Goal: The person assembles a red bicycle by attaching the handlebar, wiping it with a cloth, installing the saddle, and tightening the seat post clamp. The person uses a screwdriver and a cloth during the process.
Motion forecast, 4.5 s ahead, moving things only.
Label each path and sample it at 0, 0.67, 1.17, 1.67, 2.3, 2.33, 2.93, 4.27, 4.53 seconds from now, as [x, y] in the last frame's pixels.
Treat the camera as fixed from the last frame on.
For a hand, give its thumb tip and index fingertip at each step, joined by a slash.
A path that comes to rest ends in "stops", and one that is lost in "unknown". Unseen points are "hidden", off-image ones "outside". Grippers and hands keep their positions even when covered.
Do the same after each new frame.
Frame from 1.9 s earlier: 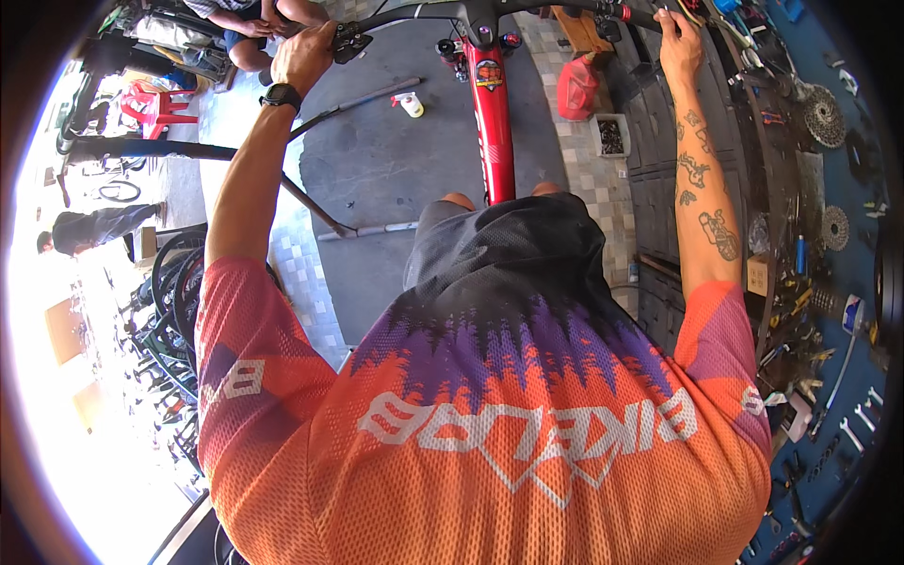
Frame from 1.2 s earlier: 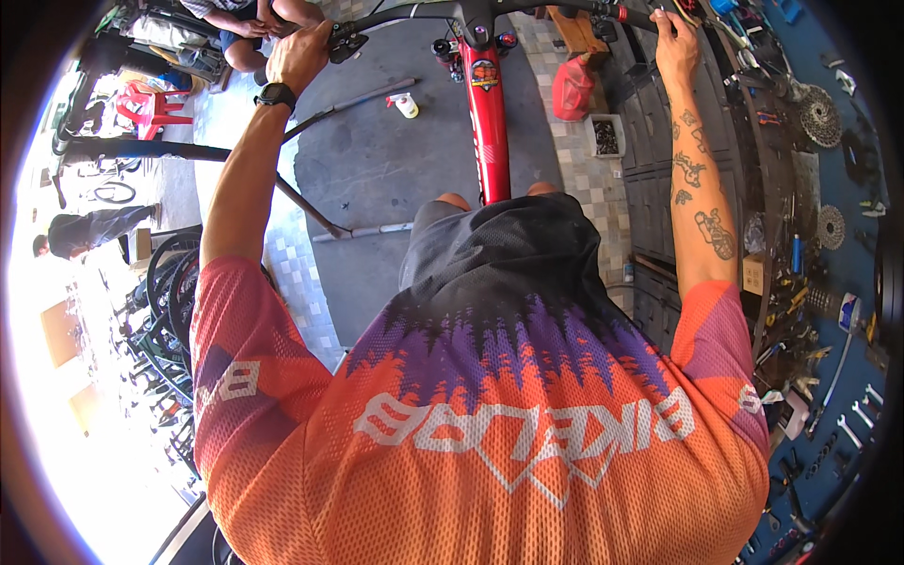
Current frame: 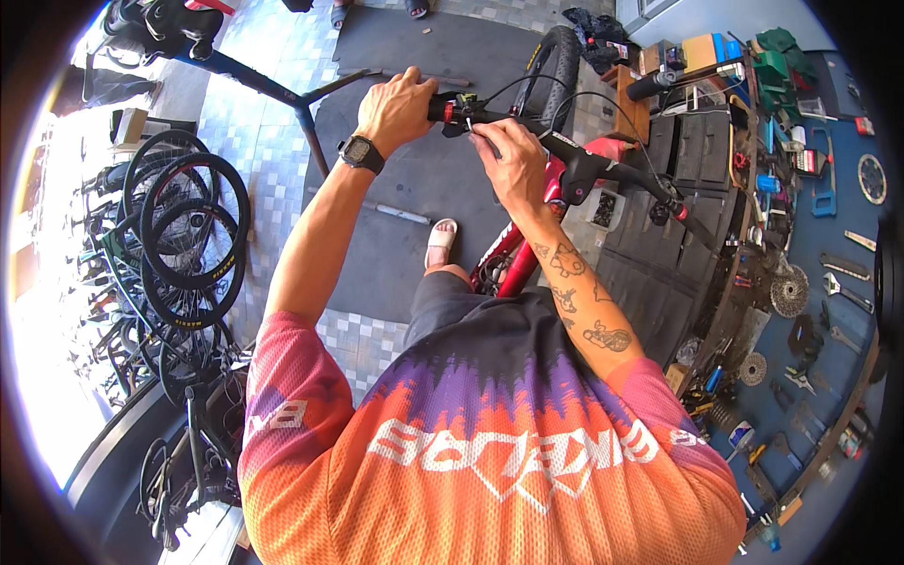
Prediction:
red mountain bicycle: [548, 198] [561, 193] [559, 189] [560, 195] [558, 194] [559, 196] [552, 196] [570, 153] [570, 152]
small silver hex key: [473, 130] [485, 128] [479, 128] [448, 144] hidden hidden hidden [519, 30] [519, 27]
right hand: [475, 138]/[480, 130] [485, 140]/[486, 131] [479, 135]/[485, 131] [461, 129]/[456, 139] [683, 178]/[682, 179] [683, 179]/[682, 180] [680, 209]/[677, 204] [507, 88]/[507, 90] [506, 89]/[506, 90]

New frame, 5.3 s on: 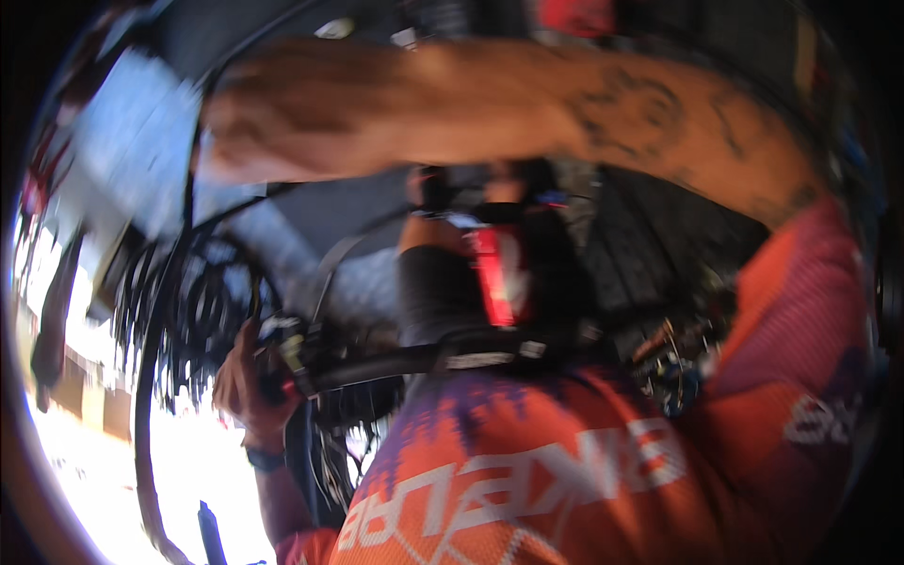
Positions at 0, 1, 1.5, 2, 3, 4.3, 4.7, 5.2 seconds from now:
red mountain bicycle: [497, 282] [481, 198] [492, 202] [559, 262] [528, 284] [543, 289] [546, 289] [521, 295]
black T-handle screwdriver: hidden hidden [865, 325] [837, 314] [368, 227] [379, 235] [383, 235] [317, 215]
left hand: [293, 350]/[247, 317] [317, 318]/[293, 323] [338, 330]/[308, 328] [367, 344]/[343, 342] [346, 372]/[322, 355] [352, 375]/[328, 356] [352, 372]/[328, 353] [300, 391]/[271, 357]
right hand: [239, 189]/[241, 166] [717, 300]/[720, 298] [853, 329]/[861, 340] unknown

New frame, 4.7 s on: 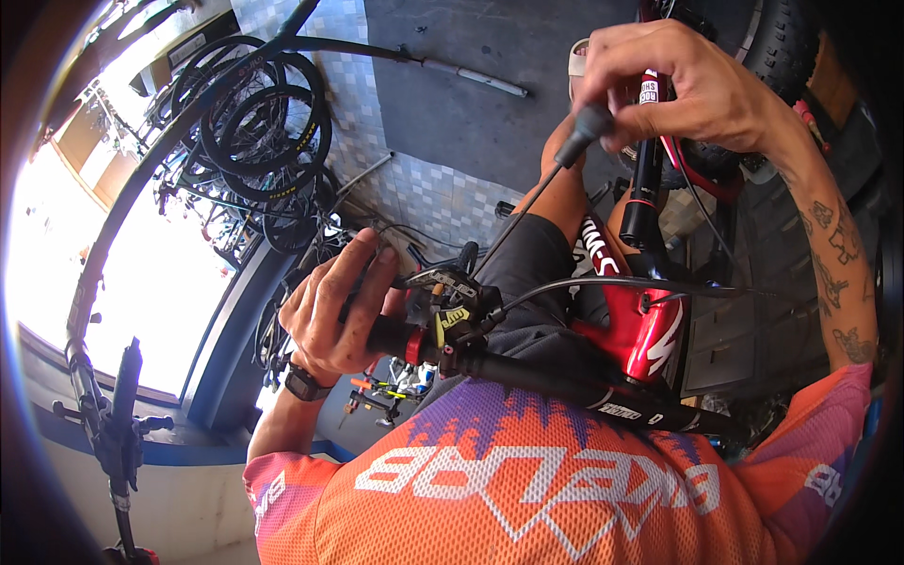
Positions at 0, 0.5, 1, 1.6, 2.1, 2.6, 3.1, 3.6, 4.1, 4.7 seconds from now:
red mountain bicycle: [646, 332] [564, 301] [521, 275] [609, 286] [625, 283] [595, 270] [565, 150] [601, 136] [594, 152] [683, 275]
black T-handle screwdriver: [554, 172] [499, 97] [876, 334] [801, 396] [803, 394] [805, 406] [806, 459] [723, 433] hidden hidden
left hand: [393, 281]/[386, 248] [321, 269]/[310, 212] [304, 235]/[310, 184] [352, 230]/[341, 200] [355, 240]/[345, 218] [341, 228]/[311, 207] [320, 174]/[308, 130] [423, 214]/[389, 160] [396, 247]/[394, 159] [614, 466]/[629, 478]
right hand: [615, 142]/[599, 112] [500, 82]/[520, 79] [876, 330]/[870, 301] [788, 428]/[798, 411] [789, 422]/[800, 406] [785, 427]/[801, 419] [779, 466]/[786, 457] [724, 428]/[723, 436] [642, 418]/[638, 419] [731, 465]/[742, 444]

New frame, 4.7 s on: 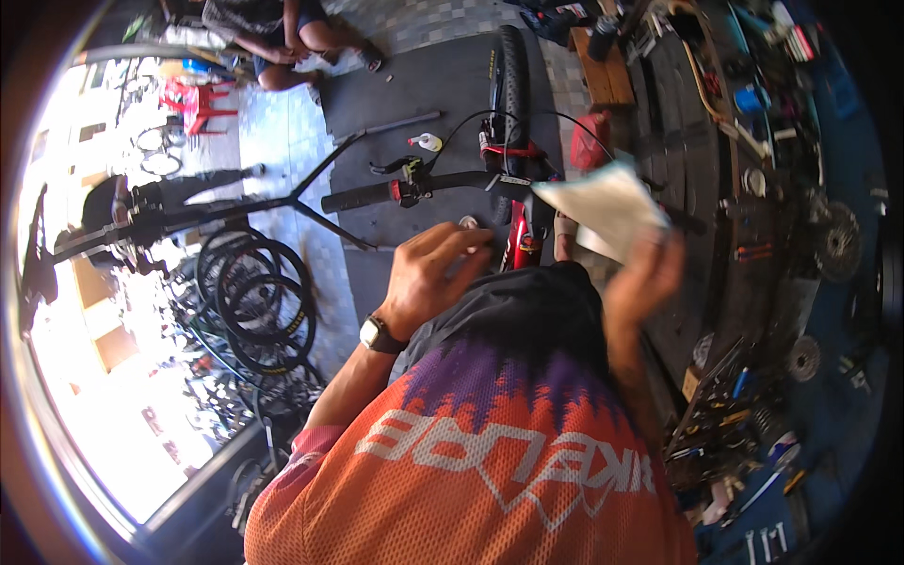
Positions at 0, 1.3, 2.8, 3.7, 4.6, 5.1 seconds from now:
red mountain bicycle: [525, 226] [525, 226] [525, 226] [525, 226] [525, 226] [531, 249]
white cloth with blue trim: [605, 206] [398, 164] [388, 166] [394, 175] [412, 241] [438, 225]
left hand: [478, 254]/[483, 237] [348, 296]/[345, 288] [354, 301]/[352, 294] [356, 291]/[356, 281] [400, 258]/[405, 243] [419, 271]/[432, 251]
right hand: [644, 235]/[640, 226] [420, 184]/[404, 175] [404, 180]/[409, 173] [400, 188]/[391, 167] [587, 242]/[593, 224] [602, 221]/[611, 210]

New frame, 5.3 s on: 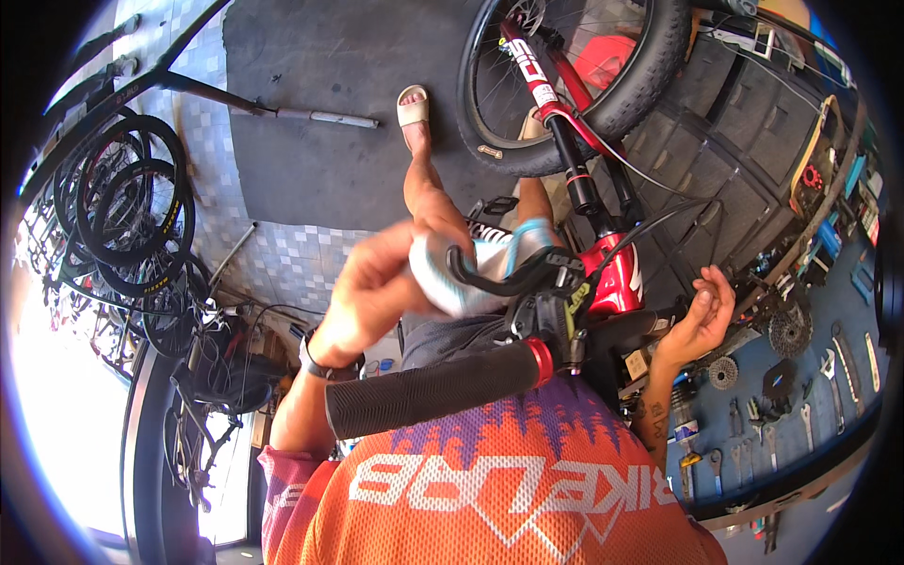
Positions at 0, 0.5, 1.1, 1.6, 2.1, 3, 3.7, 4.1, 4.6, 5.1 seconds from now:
red mountain bicycle: [612, 280] [633, 266] [628, 270] [630, 267] [632, 265] [631, 268] [640, 277] [650, 282] [656, 292] [570, 234]
white cloth with blue trim: [477, 268] [452, 233] [566, 229] [577, 238] [581, 226] [572, 232] [549, 251] [519, 244] [609, 214] [618, 236]
left hand: [448, 290]/[469, 258] [437, 220]/[481, 204] [564, 228]/[576, 242] [558, 284]/[591, 244] [560, 235]/[577, 238] [559, 281]/[580, 261] [516, 268]/[538, 232] [506, 260]/[527, 231] [631, 245]/[592, 199] [561, 306]/[623, 262]
right hand: [706, 289]/[713, 270] [734, 298]/[740, 276] [731, 297]/[737, 275] unknown

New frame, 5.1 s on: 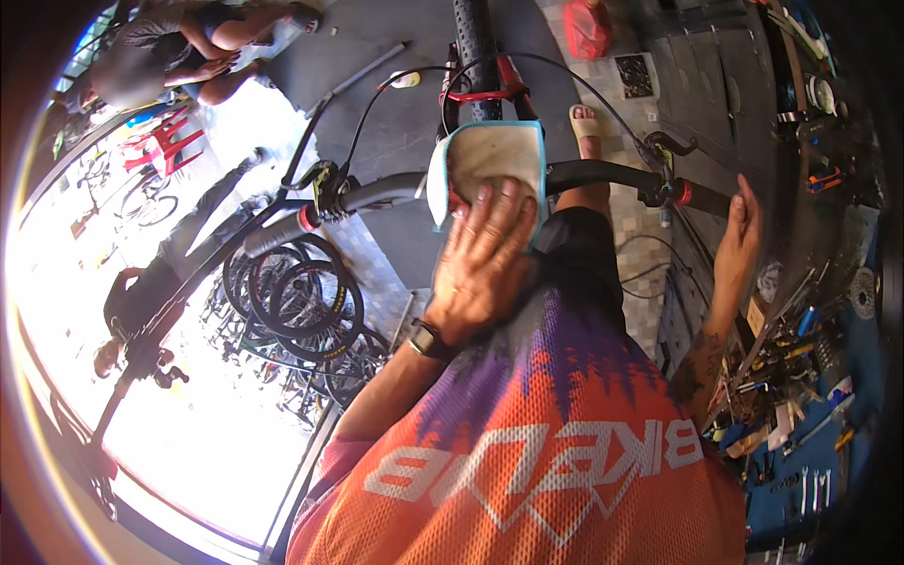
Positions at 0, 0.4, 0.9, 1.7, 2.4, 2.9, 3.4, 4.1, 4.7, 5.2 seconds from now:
red mountain bicycle: [494, 191] [470, 200] [448, 211] [417, 211] [438, 196] [440, 195] [441, 202] [441, 202] [438, 221] [435, 218]
white cloth with blue trim: [490, 169] [349, 168] [458, 140] [500, 166] [607, 134] [589, 123] [634, 117] [671, 240] [546, 169] [549, 190]
left hand: [497, 245]/[491, 184] [446, 221]/[413, 169] [523, 227]/[525, 166] [513, 196]/[551, 151] [598, 132]/[595, 112] [582, 113]/[593, 104] [693, 55]/[688, 74] [229, 206]/[262, 127] [258, 262]/[265, 223] [520, 189]/[515, 163]
right hand: [743, 197]/[741, 180] [731, 188]/[716, 162] [714, 186]/[695, 166] [686, 179]/[682, 167] [661, 176]/[675, 165] [664, 172]/[682, 162] [762, 221]/[757, 180] [699, 235]/[689, 206] [561, 184]/[561, 158] [592, 170]/[576, 149]

